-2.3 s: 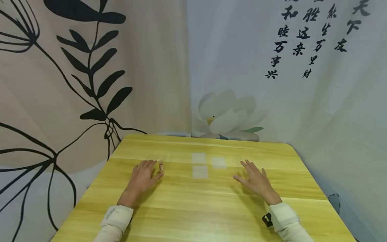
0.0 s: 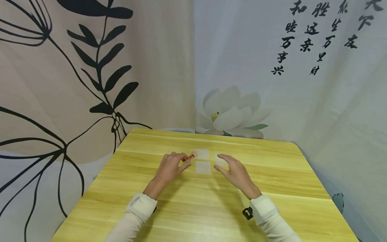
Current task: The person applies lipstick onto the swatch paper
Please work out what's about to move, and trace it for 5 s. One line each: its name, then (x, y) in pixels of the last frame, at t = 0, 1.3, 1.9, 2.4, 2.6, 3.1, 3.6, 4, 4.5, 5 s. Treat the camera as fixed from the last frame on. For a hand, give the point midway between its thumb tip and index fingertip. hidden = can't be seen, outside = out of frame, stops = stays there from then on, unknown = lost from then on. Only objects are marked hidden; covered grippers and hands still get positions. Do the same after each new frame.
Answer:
red lipstick in metallic tube: (188, 159) (207, 165) (207, 166) (208, 166) (208, 166) (208, 166) (209, 167) (208, 167) (208, 166) (204, 165)
clear lipstick cap: (193, 155) (212, 164) (213, 165) (213, 165) (213, 164) (213, 166) (216, 165) (215, 166) (217, 164) (225, 160)
left hand: (187, 162) (204, 167) (205, 169) (207, 168) (207, 168) (206, 169) (205, 170) (206, 169) (204, 169) (200, 168)
right hand: (212, 161) (208, 164) (209, 165) (210, 165) (211, 165) (211, 166) (213, 166) (212, 166) (215, 163) (224, 159)

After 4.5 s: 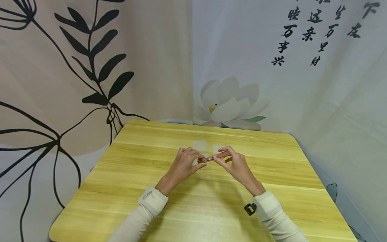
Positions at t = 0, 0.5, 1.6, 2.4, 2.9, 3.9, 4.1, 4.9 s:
red lipstick in metallic tube: (206, 159) (202, 158) (196, 158) (201, 157) (207, 157) stops
clear lipstick cap: (215, 157) (224, 153) (251, 167) stops
left hand: (202, 162) (198, 160) (192, 162) (197, 161) (205, 159) (205, 161) stops
right hand: (213, 156) (222, 152) (246, 166) (230, 157) (204, 157) stops

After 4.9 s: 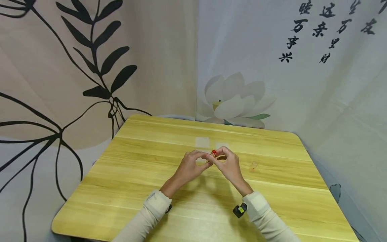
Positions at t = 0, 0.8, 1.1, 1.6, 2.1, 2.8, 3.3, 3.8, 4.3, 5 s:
red lipstick in metallic tube: (213, 154) (202, 137) (199, 134) (198, 136) (200, 137) (200, 137) (201, 137) (200, 137) (200, 139) (200, 142)
left hand: (208, 160) (196, 139) (194, 135) (193, 136) (195, 136) (196, 136) (196, 135) (195, 136) (195, 138) (195, 141)
right hand: (208, 156) (212, 145) (211, 140) (206, 140) stops

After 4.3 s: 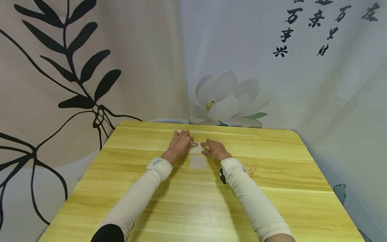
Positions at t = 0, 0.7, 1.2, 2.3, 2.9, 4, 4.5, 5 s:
red lipstick in metallic tube: (193, 144) (194, 147) (193, 149) (189, 145) (187, 145) (198, 145) (208, 147) (216, 147)
left hand: (188, 143) (188, 146) (188, 149) (182, 145) (180, 146) (191, 146) (202, 146) (210, 145)
right hand: (198, 147) (198, 147) (198, 147) (198, 148) (217, 147) (220, 154) stops

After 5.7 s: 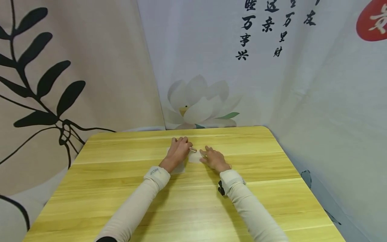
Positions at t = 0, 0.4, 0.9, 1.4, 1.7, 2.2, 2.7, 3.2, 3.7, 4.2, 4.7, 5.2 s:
red lipstick in metallic tube: (193, 150) (193, 150) (193, 151) (193, 152) (193, 153) (193, 154) (193, 156) (194, 159) (193, 153) stops
left hand: (187, 148) (188, 149) (188, 150) (187, 151) (187, 151) (187, 152) (187, 155) (188, 157) (187, 152) stops

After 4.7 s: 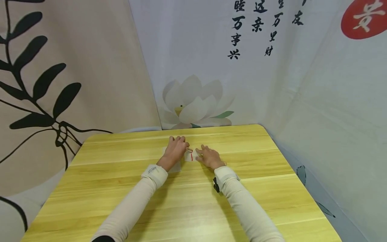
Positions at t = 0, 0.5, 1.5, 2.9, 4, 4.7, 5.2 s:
red lipstick in metallic tube: (189, 150) (188, 151) (154, 157) (164, 159) (166, 159) (166, 161) (165, 163)
left hand: (184, 148) (182, 149) (149, 158) (159, 158) (160, 158) (159, 161) (159, 163)
right hand: (192, 153) (192, 153) (192, 151) (172, 169) stops

